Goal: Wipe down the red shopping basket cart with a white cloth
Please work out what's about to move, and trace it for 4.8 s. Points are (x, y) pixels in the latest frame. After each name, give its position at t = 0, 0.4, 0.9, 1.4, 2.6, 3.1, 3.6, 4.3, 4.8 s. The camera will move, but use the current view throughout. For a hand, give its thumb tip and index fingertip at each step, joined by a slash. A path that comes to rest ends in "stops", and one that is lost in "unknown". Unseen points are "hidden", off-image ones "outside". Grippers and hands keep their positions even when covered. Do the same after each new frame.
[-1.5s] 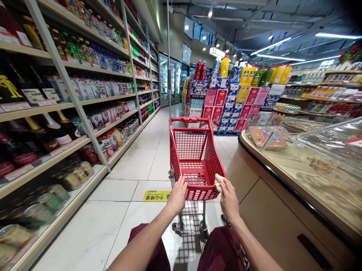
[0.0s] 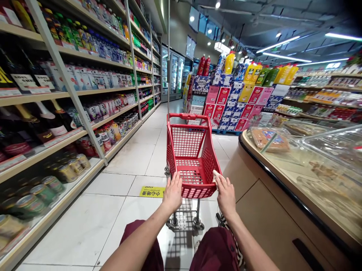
white cloth: (217, 175) (217, 177) (207, 177) (194, 179) (202, 174) (214, 176) (194, 179) (198, 178) (197, 177)
left hand: (179, 193)/(182, 178) (179, 195)/(184, 179) (180, 197)/(184, 178) (182, 197)/(186, 179) (178, 202)/(186, 183) (179, 201)/(186, 183) (180, 201)/(186, 183) stops
right hand: (211, 188)/(204, 177) (213, 189)/(206, 176) (209, 190)/(204, 177) (206, 191)/(199, 179) (204, 186)/(200, 176) (207, 185)/(204, 175) (200, 186)/(195, 177) (202, 186)/(197, 176) (205, 186)/(199, 176)

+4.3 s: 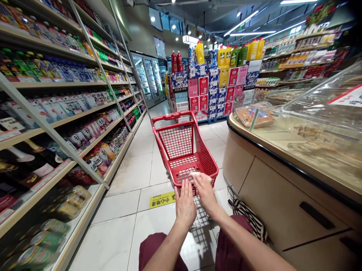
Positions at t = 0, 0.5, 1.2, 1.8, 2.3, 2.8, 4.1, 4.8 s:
white cloth: (197, 176) (197, 176) (193, 177) (197, 196) (208, 182) (213, 180) (195, 175) (194, 176)
right hand: (203, 183)/(196, 174) (207, 182)/(199, 174) (203, 182)/(196, 175) (205, 205)/(195, 197) (214, 191)/(208, 184) (218, 188)/(211, 186) (208, 183)/(198, 174) (207, 185)/(197, 175)

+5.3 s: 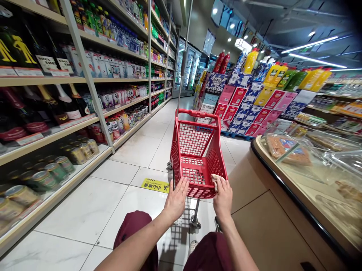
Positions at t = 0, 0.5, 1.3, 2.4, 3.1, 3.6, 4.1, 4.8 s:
red shopping basket cart: (197, 156) (197, 155) (194, 153) (181, 162) stops
white cloth: (216, 179) (217, 178) (218, 176) (216, 176) (197, 166) (196, 166) (195, 167) (149, 148)
left hand: (183, 199)/(189, 182) (184, 197)/(189, 181) (196, 197)/(197, 182) (180, 181)/(183, 164) (183, 184)/(187, 167) (183, 184)/(188, 168) (170, 177)/(172, 161) (136, 161)/(140, 144)

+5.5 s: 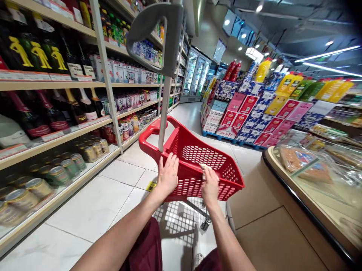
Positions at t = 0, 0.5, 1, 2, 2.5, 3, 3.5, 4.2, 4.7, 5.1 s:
red shopping basket cart: (193, 163) (192, 161) (190, 162) (189, 163) (190, 166) (188, 166) (186, 165) (187, 165) stops
white cloth: (204, 167) (205, 170) (217, 207) (198, 183) (187, 195) (176, 173) (161, 155) (170, 161) (193, 172) (195, 184)
left hand: (175, 174)/(179, 159) (187, 180)/(190, 166) (184, 181)/(188, 166) (180, 182)/(185, 166) (166, 176)/(172, 160) (160, 171)/(166, 158) (145, 162)/(150, 145) (148, 165)/(152, 148) (166, 173)/(171, 157) (176, 177)/(181, 162)
right hand: (206, 179)/(199, 165) (215, 185)/(208, 171) (226, 213)/(219, 199) (205, 199)/(197, 188) (194, 198)/(186, 188) (184, 190)/(177, 181) (165, 173)/(159, 164) (175, 180)/(169, 171) (198, 188)/(190, 179) (204, 193)/(195, 184)

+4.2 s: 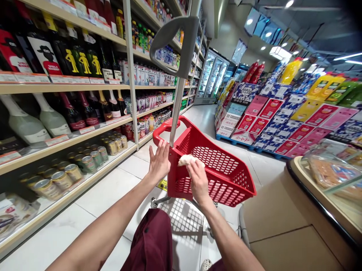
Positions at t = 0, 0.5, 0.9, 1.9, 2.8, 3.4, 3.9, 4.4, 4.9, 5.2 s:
white cloth: (187, 160) (208, 174) (210, 186) (239, 178) (254, 188) (238, 180) (237, 180) (235, 180) (219, 174) (232, 178)
left hand: (167, 162)/(172, 146) (183, 171)/(188, 157) (192, 176)/(197, 162) (199, 183)/(203, 168) (203, 186)/(208, 172) (205, 183)/(210, 171) (204, 185)/(210, 172) (204, 187)/(210, 173) stops
right hand: (192, 179)/(186, 170) (213, 191)/(206, 180) (219, 196)/(210, 186) (231, 186)/(223, 173) (250, 195)/(242, 181) (247, 196)/(240, 183) unknown

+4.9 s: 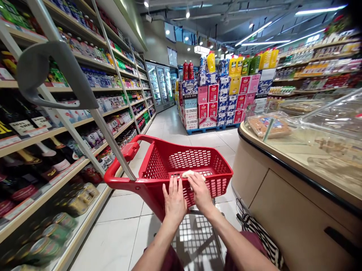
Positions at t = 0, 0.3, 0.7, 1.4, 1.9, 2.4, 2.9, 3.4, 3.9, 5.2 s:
white cloth: (191, 175) (202, 172) (203, 172) (204, 170) (216, 170) (217, 179) (206, 190) (193, 189) (183, 185) (157, 170)
left hand: (183, 197)/(181, 179) (184, 195)/(182, 179) (178, 190)/(176, 176) (179, 194)/(178, 176) (180, 196)/(178, 177) (180, 195)/(178, 177) (180, 195)/(178, 177) (180, 197)/(179, 178) (174, 195)/(173, 178) (140, 188)/(138, 172)
right hand: (202, 185)/(192, 175) (207, 182)/(197, 172) (207, 180)/(198, 171) (209, 181)/(200, 173) (219, 183)/(211, 173) (226, 190)/(218, 183) (211, 195)/(201, 189) (199, 197)/(190, 191) (191, 198)/(183, 191) (160, 185)/(154, 177)

